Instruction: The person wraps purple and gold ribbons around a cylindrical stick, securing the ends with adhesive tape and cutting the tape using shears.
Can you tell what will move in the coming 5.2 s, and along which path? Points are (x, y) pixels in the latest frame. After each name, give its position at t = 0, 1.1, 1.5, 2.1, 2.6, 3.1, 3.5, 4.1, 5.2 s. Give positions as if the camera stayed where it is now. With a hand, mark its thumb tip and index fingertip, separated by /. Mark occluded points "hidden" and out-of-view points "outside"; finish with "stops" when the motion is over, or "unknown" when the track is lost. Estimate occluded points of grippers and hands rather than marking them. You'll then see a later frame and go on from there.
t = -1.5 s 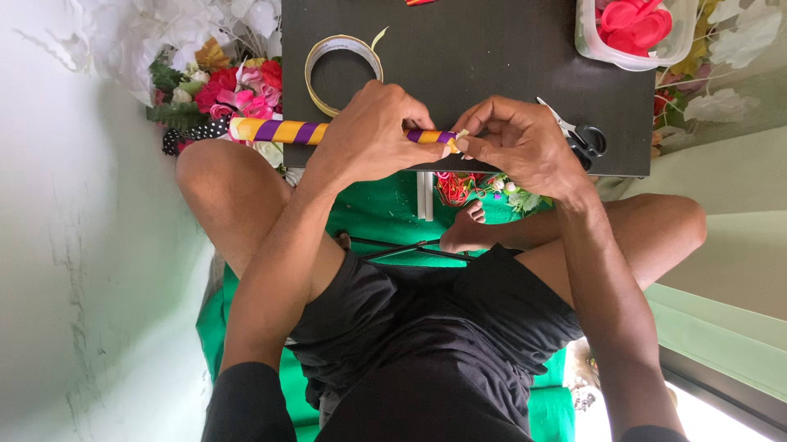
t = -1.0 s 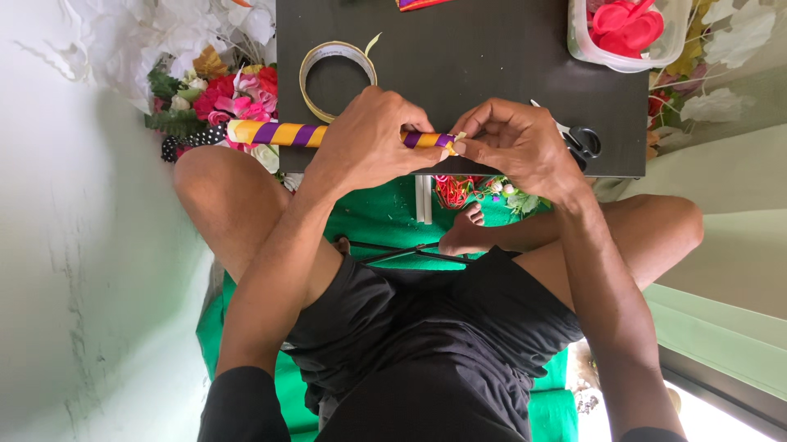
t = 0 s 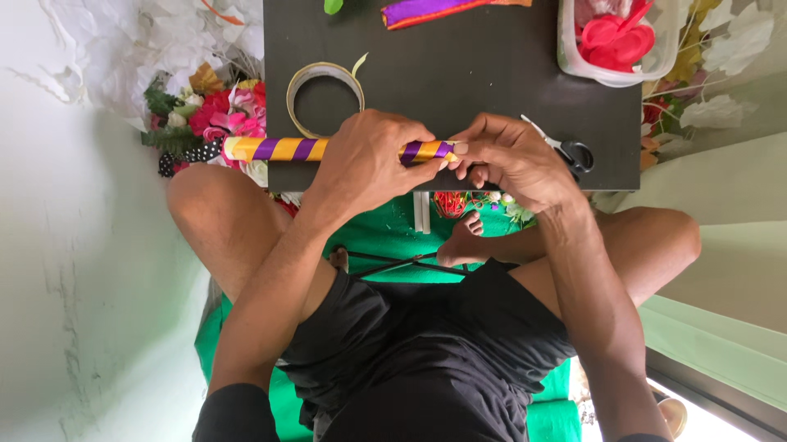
purple and gold ribbon-wrapped stick: (341, 151) (350, 141) (357, 136) (368, 138) (392, 81) (344, 89) (391, 126) (402, 127) (429, 158)
left hand: (443, 163)/(431, 145) (452, 145)/(439, 125) (454, 141)/(449, 119) (468, 143)/(460, 124) (448, 97)/(433, 101) (296, 16)/(345, 62) (374, 32)/(420, 103) (405, 38)/(432, 111) (473, 109)/(479, 126)
right hand: (456, 152)/(455, 145) (473, 112)/(458, 127) (475, 121)/(452, 114) (479, 122)/(456, 124) (522, 94)/(496, 105) (471, 127)/(450, 120) outside outside (493, 103)/(494, 96)

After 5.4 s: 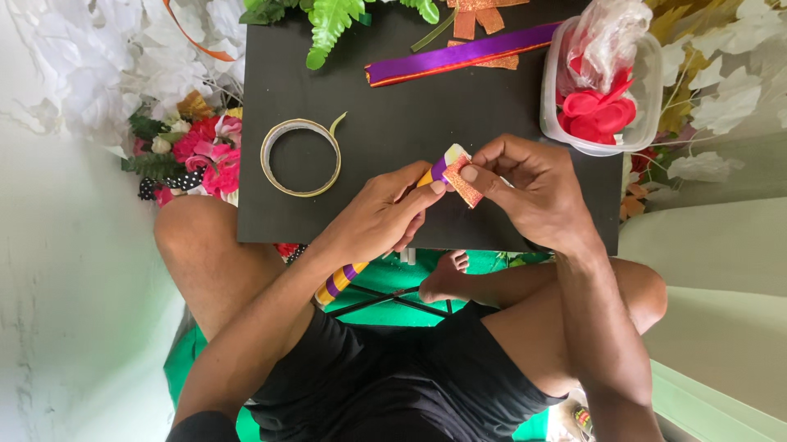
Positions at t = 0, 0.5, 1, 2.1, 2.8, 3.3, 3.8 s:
purple and gold ribbon-wrapped stick: (393, 226) (390, 229) (389, 227) (371, 223) (341, 220) (326, 216) (326, 217)
orange glitter ribbon strip: (464, 183) (464, 191) (462, 196) (457, 199) (432, 192) (410, 178) (410, 180)
left hand: (438, 186)/(445, 201) (450, 188)/(433, 215) (444, 186)/(435, 215) (444, 196)/(420, 217) (415, 185)/(394, 217) (397, 179)/(359, 211) (397, 185)/(364, 208)
right hand: (460, 174)/(465, 173) (458, 180)/(464, 180) (458, 180)/(468, 182) (451, 191)/(447, 163) (484, 214)/(492, 199) (348, 257)/(347, 254) (349, 249)/(347, 256)

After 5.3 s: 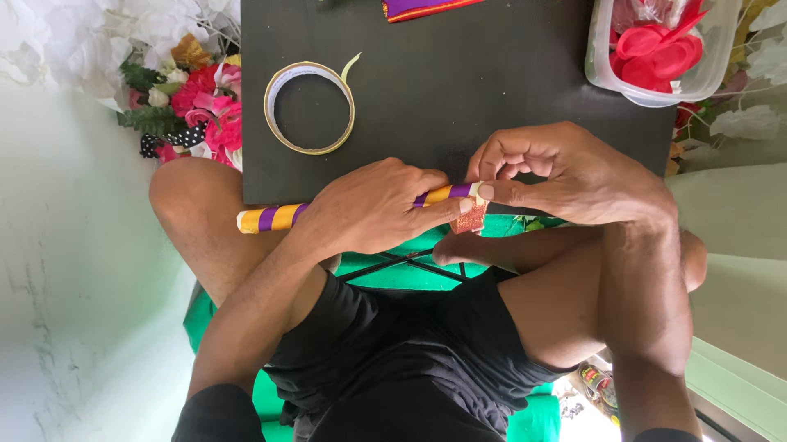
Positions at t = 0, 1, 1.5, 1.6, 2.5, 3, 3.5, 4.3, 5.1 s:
purple and gold ribbon-wrapped stick: (362, 206) (361, 203) (363, 203) (364, 203) (364, 200) (363, 202) (378, 202) (411, 185) (440, 12)
orange glitter ribbon strip: (469, 217) (467, 214) (471, 213) (472, 213) (472, 208) (471, 208) (482, 197) (525, 195) (529, 135)
left hand: (472, 199)/(416, 224) (472, 198)/(420, 218) (467, 195)/(413, 214) (468, 193)/(412, 213) (466, 186)/(416, 210) (463, 187)/(421, 206) (474, 171)/(431, 209) (406, 127)/(421, 124) (360, 143)/(322, 68)
right hand: (481, 191)/(479, 194) (475, 196)/(472, 185) (479, 191)/(473, 182) (476, 190)/(475, 183) (480, 187)/(472, 170) (477, 184)/(463, 172) (489, 172)/(470, 157) (540, 164)/(526, 131) (559, 52)/(546, 40)

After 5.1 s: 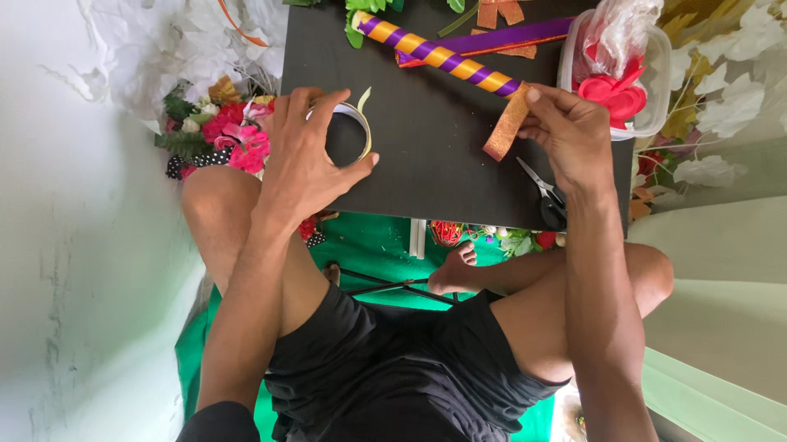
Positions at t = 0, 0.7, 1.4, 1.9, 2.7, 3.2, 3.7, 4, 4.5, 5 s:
purple and gold ribbon-wrapped stick: (440, 58) (443, 79) (433, 75) (455, 97) stops
orange glitter ribbon strip: (507, 125) (504, 153) (492, 147) stops
roll of yellow adhesive tape: (337, 135) (357, 264) (352, 270) (349, 272) (349, 269) (349, 268) (351, 267) (349, 268) (347, 280) (348, 291)
left hand: (373, 156)/(348, 94) (354, 253)/(367, 223) (362, 256)/(364, 228) (362, 264)/(362, 226) (361, 260)/(361, 225) (362, 258)/(361, 224) (365, 258)/(359, 229) (365, 258)/(361, 231) (355, 261)/(361, 254) (356, 278)/(361, 270)
right hand: (532, 93)/(523, 86) (508, 106)/(534, 86) (496, 100)/(517, 66) (405, 181)/(409, 167) (355, 213)/(361, 201) (365, 210)/(371, 195) (357, 215)/(371, 200) (356, 215)/(372, 201) stops

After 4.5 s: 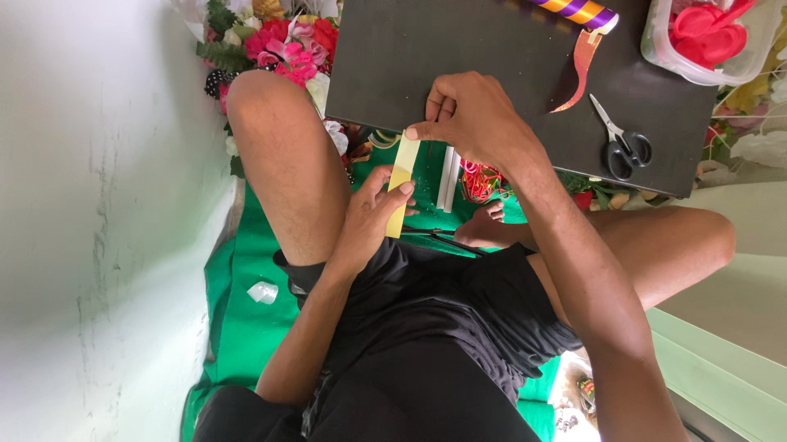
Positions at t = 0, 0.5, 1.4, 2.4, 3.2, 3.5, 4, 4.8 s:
black-handled scissors: (619, 138) (619, 138) (619, 138) (534, 192) (466, 157) (462, 156) stops
left hand: (409, 184)/(412, 182) (407, 203)/(408, 200) (420, 177)/(430, 187) (413, 146)/(433, 164) stops
right hand: (407, 134)/(436, 129) (405, 136)/(435, 128) (628, 151)/(651, 145) (526, 223)/(551, 216) (482, 171)/(505, 180) (476, 168)/(499, 178) (472, 169)/(497, 181) (466, 172)/(493, 180)

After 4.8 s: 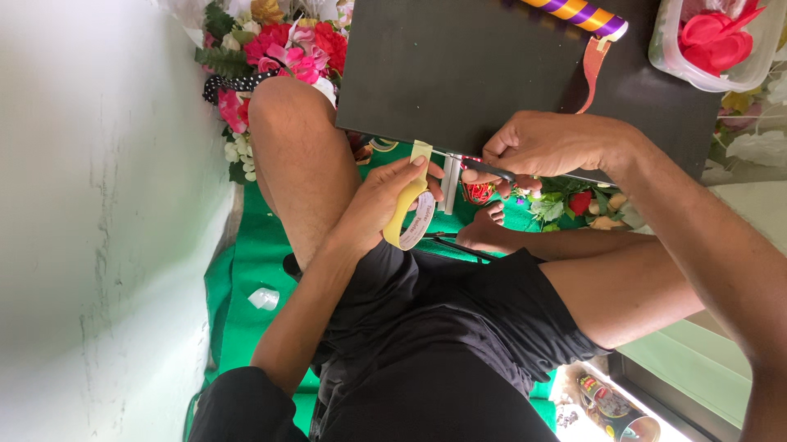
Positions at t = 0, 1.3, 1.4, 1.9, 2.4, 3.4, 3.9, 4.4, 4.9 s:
roll of yellow adhesive tape: (409, 216) (426, 211) (427, 213) (426, 212) (425, 214) (426, 215) (427, 216) (426, 217) (432, 225)
black-handled scissors: (470, 162) (453, 117) (452, 117) (453, 119) (489, 143) (491, 167) (488, 167) (493, 169) (521, 158)
left hand: (425, 163)/(447, 173) (449, 166)/(464, 166) (449, 164)/(464, 163) (453, 161)/(467, 172) (445, 165)/(462, 175) (446, 167)/(466, 174) (448, 166)/(467, 174) (447, 168)/(466, 178) (462, 179)/(480, 196)
right hand: (479, 182)/(505, 190) (463, 140)/(473, 134) (460, 140)/(470, 132) (466, 143)/(481, 135) (499, 176)/(520, 176) (482, 183)/(527, 197) (478, 184)/(529, 192) (490, 191)/(531, 191) (515, 180)/(584, 162)

